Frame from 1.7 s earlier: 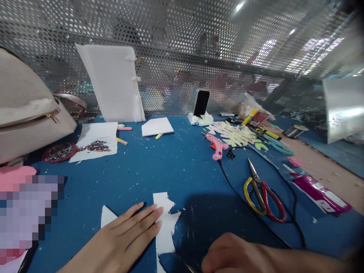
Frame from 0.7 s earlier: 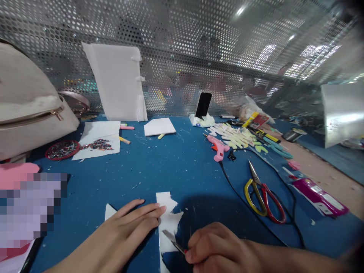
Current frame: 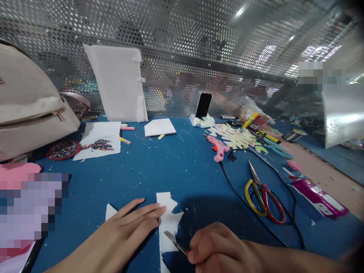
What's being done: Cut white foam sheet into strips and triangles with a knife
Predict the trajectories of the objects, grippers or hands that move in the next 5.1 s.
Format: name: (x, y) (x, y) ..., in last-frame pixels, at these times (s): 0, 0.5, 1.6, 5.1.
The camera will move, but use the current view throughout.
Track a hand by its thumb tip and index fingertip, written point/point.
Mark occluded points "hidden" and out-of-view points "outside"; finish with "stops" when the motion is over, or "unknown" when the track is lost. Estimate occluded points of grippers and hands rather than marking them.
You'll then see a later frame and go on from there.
red utility knife: (188, 253) (188, 257) outside (218, 248)
jagged white foam strip: (169, 227) (169, 228) (168, 235) hidden
left hand: (120, 247)/(165, 221) (128, 244)/(167, 220) (125, 245)/(169, 225) unknown
right hand: outside outside outside (203, 245)/(202, 250)

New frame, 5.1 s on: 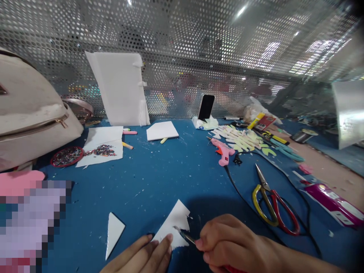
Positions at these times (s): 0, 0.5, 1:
red utility knife: (226, 267) (240, 267) (288, 252)
right hand: (210, 263)/(210, 269) (217, 267)/(212, 265) (245, 244)/(234, 245)

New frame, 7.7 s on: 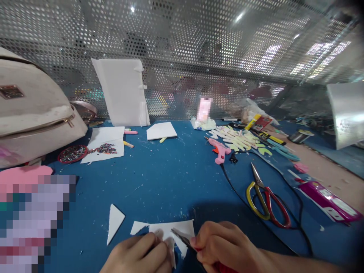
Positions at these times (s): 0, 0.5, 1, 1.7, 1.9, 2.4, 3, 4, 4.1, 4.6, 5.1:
red utility knife: (219, 265) (232, 261) (230, 239) (202, 191) (194, 188) (207, 193) stops
jagged white foam strip: hidden hidden (173, 231) (167, 238) (166, 240) (161, 232) (156, 220) (157, 229) (157, 229) (163, 200) (191, 145)
small white foam wedge: hidden hidden hidden hidden hidden hidden (146, 208) (145, 216) (146, 216) (137, 205) (139, 204)
right hand: (201, 258)/(205, 272) (208, 249)/(207, 257) (199, 231)/(191, 229) (201, 190)/(191, 179) (198, 186)/(187, 177) (154, 209)/(156, 203) (150, 219)/(161, 204) (151, 223)/(161, 209) (152, 224)/(160, 210) (161, 193)/(169, 187) (192, 147)/(193, 137)

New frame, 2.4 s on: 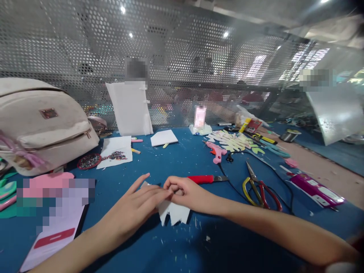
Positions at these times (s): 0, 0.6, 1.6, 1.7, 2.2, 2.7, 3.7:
red utility knife: (205, 180) (205, 180) (205, 180) (205, 180) (205, 180) (205, 180) (191, 170)
jagged white foam strip: (172, 211) (166, 203) (169, 207) (169, 206) (171, 187) (190, 147) (195, 147)
small white foam wedge: hidden (157, 199) (158, 203) (158, 203) (150, 196) (152, 195) (167, 214)
left hand: (151, 201)/(171, 194) (164, 200)/(162, 202) (164, 198)/(161, 211) (165, 199)/(163, 211) (156, 190)/(152, 200) (157, 190)/(155, 193) (159, 222)/(169, 211)
right hand: (164, 198)/(165, 195) (162, 204)/(169, 196) (163, 205)/(169, 199) (164, 205)/(169, 199) (169, 183)/(175, 181) (191, 148)/(191, 141) (191, 176)/(182, 169)

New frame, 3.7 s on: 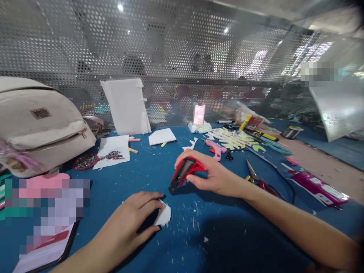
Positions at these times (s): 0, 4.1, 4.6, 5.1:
red utility knife: (185, 170) (213, 226) (215, 213) (208, 213)
small white foam wedge: (163, 215) hidden (172, 217) (171, 214)
right hand: (186, 176)/(177, 169) (186, 226)/(181, 221) (190, 215)/(183, 212) (189, 214)/(181, 212)

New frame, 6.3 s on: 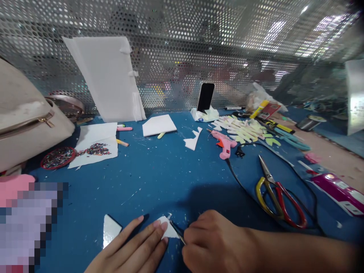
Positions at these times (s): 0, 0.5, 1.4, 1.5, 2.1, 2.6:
red utility knife: (180, 235) (222, 253) (226, 253) (229, 248) (216, 271) (224, 257)
left hand: (157, 270)/(169, 243) (153, 264)/(168, 243) (153, 263)/(168, 243) (152, 262)/(169, 242) (151, 264)/(168, 243) (154, 267)/(169, 244)
right hand: (186, 272)/(196, 269) (195, 245)/(189, 244) (193, 242)/(187, 240) (193, 241)/(185, 238) (185, 265)/(194, 257) (199, 249)/(190, 251)

